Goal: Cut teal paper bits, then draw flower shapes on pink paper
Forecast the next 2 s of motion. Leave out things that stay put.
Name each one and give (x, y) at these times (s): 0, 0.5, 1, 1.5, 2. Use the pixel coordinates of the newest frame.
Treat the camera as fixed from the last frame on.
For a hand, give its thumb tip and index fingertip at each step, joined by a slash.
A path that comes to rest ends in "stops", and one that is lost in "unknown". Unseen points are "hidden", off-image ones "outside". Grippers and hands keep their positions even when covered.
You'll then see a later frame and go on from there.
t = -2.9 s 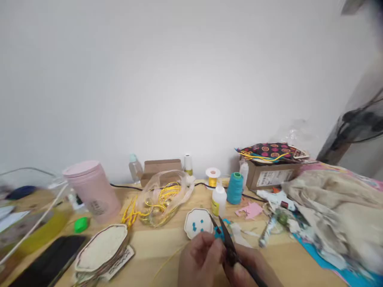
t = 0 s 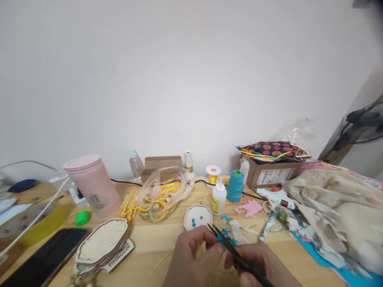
right hand: outside/(230, 277) (239, 280)/(228, 274) (237, 282)/(229, 275) (239, 279)/(228, 279) (237, 276)/(227, 278)

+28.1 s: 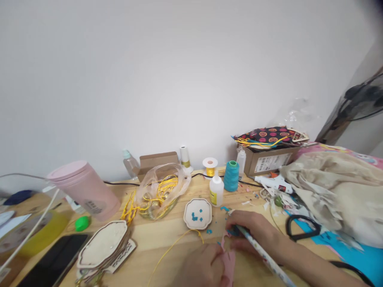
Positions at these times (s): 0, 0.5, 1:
left hand: (220, 270)/(226, 267) (221, 252)/(221, 238) (230, 251)/(222, 261)
right hand: (231, 242)/(228, 233) (230, 236)/(233, 238) (230, 237)/(236, 242)

